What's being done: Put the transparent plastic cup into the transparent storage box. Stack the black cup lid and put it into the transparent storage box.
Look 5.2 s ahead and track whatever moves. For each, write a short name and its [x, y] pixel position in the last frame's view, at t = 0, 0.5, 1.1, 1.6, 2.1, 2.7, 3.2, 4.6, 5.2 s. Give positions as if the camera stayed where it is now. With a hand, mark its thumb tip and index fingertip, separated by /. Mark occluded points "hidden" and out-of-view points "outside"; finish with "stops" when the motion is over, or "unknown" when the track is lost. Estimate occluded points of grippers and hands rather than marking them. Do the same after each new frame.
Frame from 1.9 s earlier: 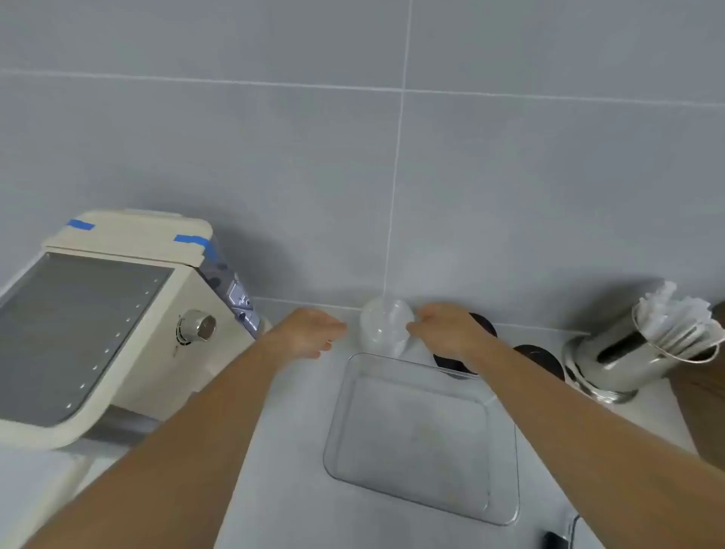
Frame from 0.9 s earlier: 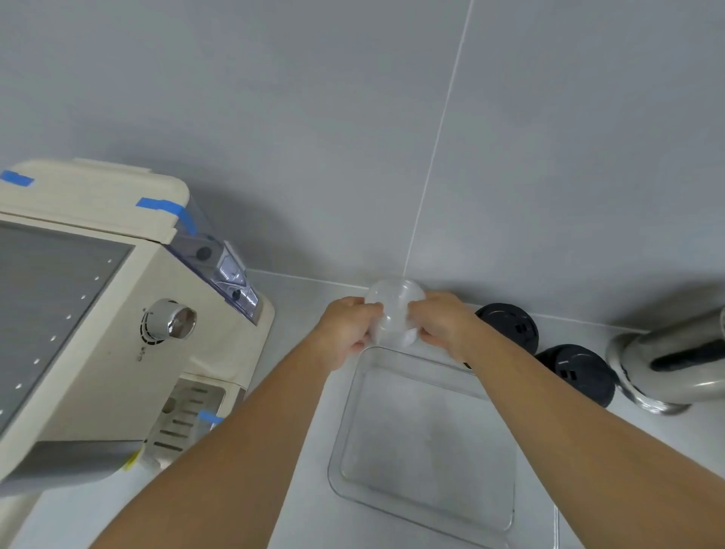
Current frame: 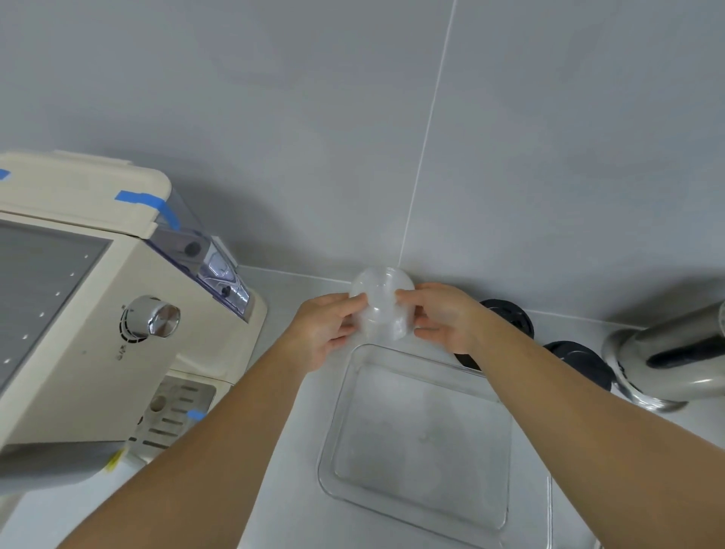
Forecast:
transparent plastic cup: [382, 301] [386, 282] [405, 341] [411, 417] [401, 406] [406, 408] [403, 404] [382, 400] [379, 383]
left hand: [371, 297]/[367, 299] [368, 284]/[372, 286] [390, 362]/[369, 332] [395, 430]/[385, 403] [390, 414]/[387, 394] [392, 427]/[398, 412] [335, 414]/[332, 394] [337, 423]/[338, 414] [339, 407]/[333, 397]
right hand: [392, 299]/[395, 298] [401, 281]/[404, 276] [427, 338]/[429, 317] [429, 416]/[432, 402] [418, 407]/[420, 395] [424, 403]/[422, 388] [425, 411]/[427, 388] [406, 404]/[394, 389] [472, 417]/[465, 404]

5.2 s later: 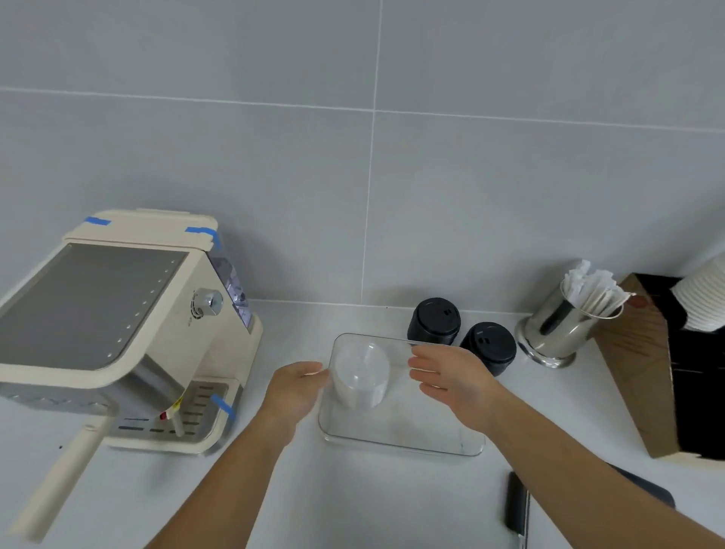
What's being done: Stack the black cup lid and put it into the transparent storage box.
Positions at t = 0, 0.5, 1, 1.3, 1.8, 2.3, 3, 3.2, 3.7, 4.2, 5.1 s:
stack of black cup lids: [489, 348] [489, 348] [489, 348] [489, 348] [489, 348] [497, 351] [499, 353] [502, 352] [521, 348] [522, 343] [465, 371]
left hand: [329, 369]/[324, 366] [401, 346]/[403, 348] [484, 322]/[489, 326] [496, 323]/[494, 322] [488, 334]/[483, 334] [497, 343]/[484, 342] [509, 347]/[491, 341] [514, 346]/[497, 338] [542, 348]/[509, 328] [525, 332]/[501, 316] [456, 398]/[450, 339]
right hand: [416, 352]/[413, 351] [534, 356]/[519, 354] [568, 361]/[554, 361] [545, 361]/[534, 362] [525, 351]/[522, 352] [512, 348]/[509, 348] [516, 355]/[519, 351] [522, 353]/[524, 350] [545, 356]/[543, 346] [550, 353]/[547, 332] [495, 394]/[483, 335]

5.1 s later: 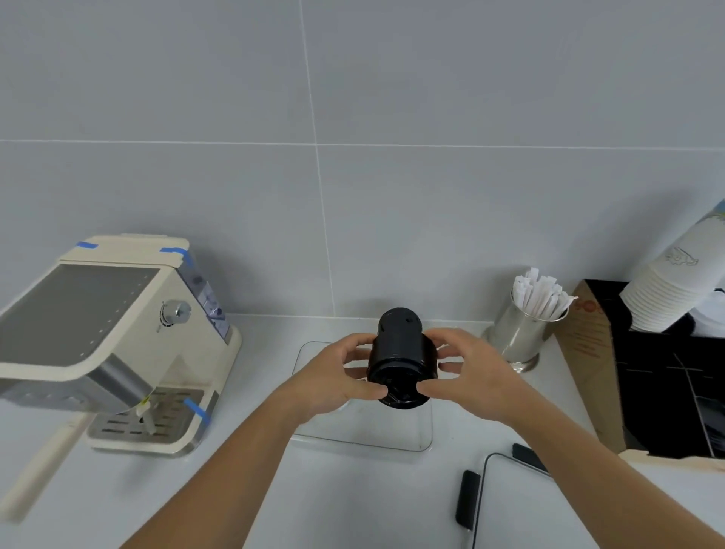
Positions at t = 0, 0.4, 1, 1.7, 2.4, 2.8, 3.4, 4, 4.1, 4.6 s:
stack of black cup lids: [402, 369] [392, 398] [391, 420] [390, 431] [396, 432] stops
left hand: [387, 392]/[387, 340] [382, 374]/[384, 374] [388, 395]/[384, 406] [390, 410]/[375, 424] [396, 408]/[386, 419] [393, 406]/[387, 423] [372, 400]/[376, 414] [373, 361]/[376, 369] [369, 342]/[373, 351] [364, 306]/[363, 316]
right hand: [420, 386]/[416, 335] [402, 419]/[397, 368] [396, 443]/[396, 391] [395, 441]/[396, 409] [409, 449]/[412, 410] [408, 449]/[414, 410] [414, 425]/[413, 405] [432, 373]/[427, 368] [437, 355]/[434, 353] [437, 322]/[436, 326]

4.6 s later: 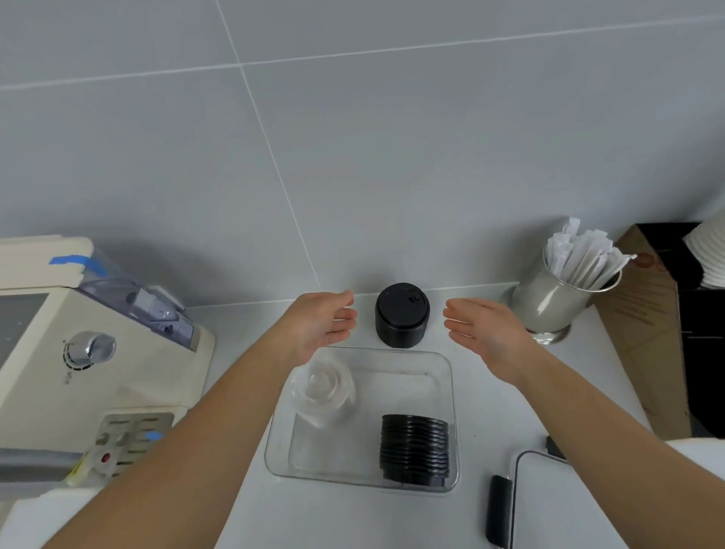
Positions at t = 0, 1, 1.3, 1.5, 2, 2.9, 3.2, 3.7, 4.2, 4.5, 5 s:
stack of black cup lids: [402, 315] [402, 314] [402, 314] [402, 314] [407, 304] [416, 315] [412, 349] [409, 374] [410, 372] [414, 375] [414, 383]
left hand: [353, 293]/[355, 304] [393, 302]/[389, 314] [393, 303]/[389, 314] [393, 303]/[388, 315] [400, 292]/[393, 305] [402, 297]/[390, 314] [395, 328]/[388, 343] [397, 361]/[398, 358] [394, 362]/[397, 359] [398, 365]/[398, 362] [399, 373]/[398, 371]
right hand: [449, 303]/[447, 306] [417, 306]/[415, 303] [418, 308]/[416, 304] [417, 308]/[416, 306] [426, 295]/[424, 299] [442, 307]/[438, 301] [430, 338]/[424, 326] [424, 369]/[421, 352] [423, 369]/[421, 349] [427, 375]/[421, 355] [429, 384]/[421, 373]

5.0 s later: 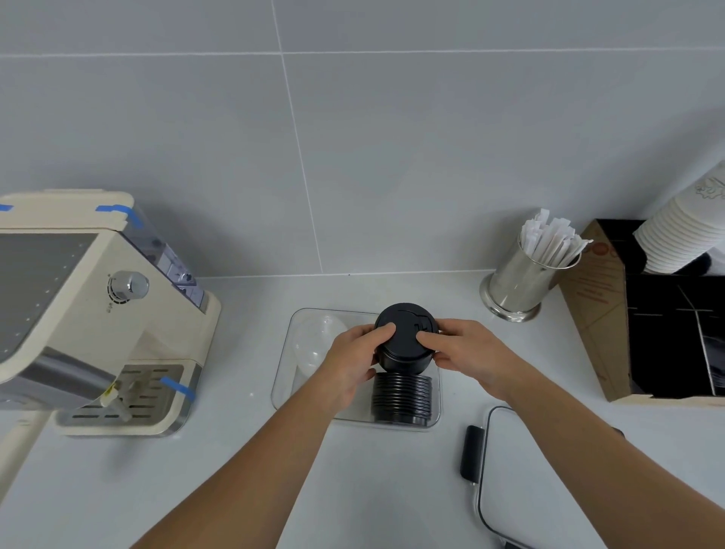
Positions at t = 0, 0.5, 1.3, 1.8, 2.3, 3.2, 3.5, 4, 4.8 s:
left hand: [393, 326]/[391, 328] [392, 318]/[392, 328] [392, 316]/[396, 330] [395, 325]/[398, 329] [398, 337]/[393, 340] [395, 336]/[391, 337] [388, 340]/[390, 351] [395, 355]/[394, 366] [407, 361]/[394, 356]
right hand: [419, 335]/[412, 329] [423, 326]/[417, 318] [412, 403]/[412, 369] [409, 405]/[408, 375] [410, 408]/[410, 379] [403, 411]/[407, 374] [403, 409]/[407, 371] [408, 402]/[413, 365] [410, 412]/[416, 373]

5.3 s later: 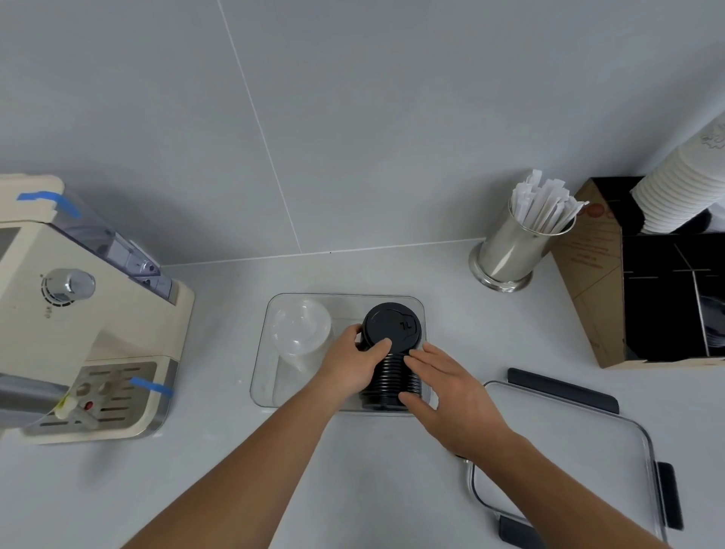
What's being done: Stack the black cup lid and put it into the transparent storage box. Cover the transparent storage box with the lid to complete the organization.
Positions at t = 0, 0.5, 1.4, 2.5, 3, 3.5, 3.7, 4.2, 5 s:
transparent plastic cup: [300, 332] [300, 332] [300, 332] [300, 332] [300, 332] [300, 332] [300, 332] [292, 347] [299, 353]
stack of black cup lids: [390, 381] [391, 381] [403, 374] [399, 377] [406, 378] [403, 377] [396, 376] [406, 371] [406, 371]
left hand: [390, 338]/[375, 327] [375, 339]/[357, 329] [366, 412]/[369, 421] [387, 318]/[391, 317] [395, 358]/[389, 368] [395, 365]/[392, 365] [356, 369]/[346, 357] [270, 366]/[263, 353] [245, 385]/[251, 377]
right hand: [403, 397]/[406, 358] [410, 388]/[410, 347] [439, 358]/[430, 328] [408, 359]/[409, 332] [410, 389]/[406, 342] [410, 395]/[408, 352] [397, 368]/[396, 332] [321, 355]/[318, 340] [325, 364]/[325, 361]

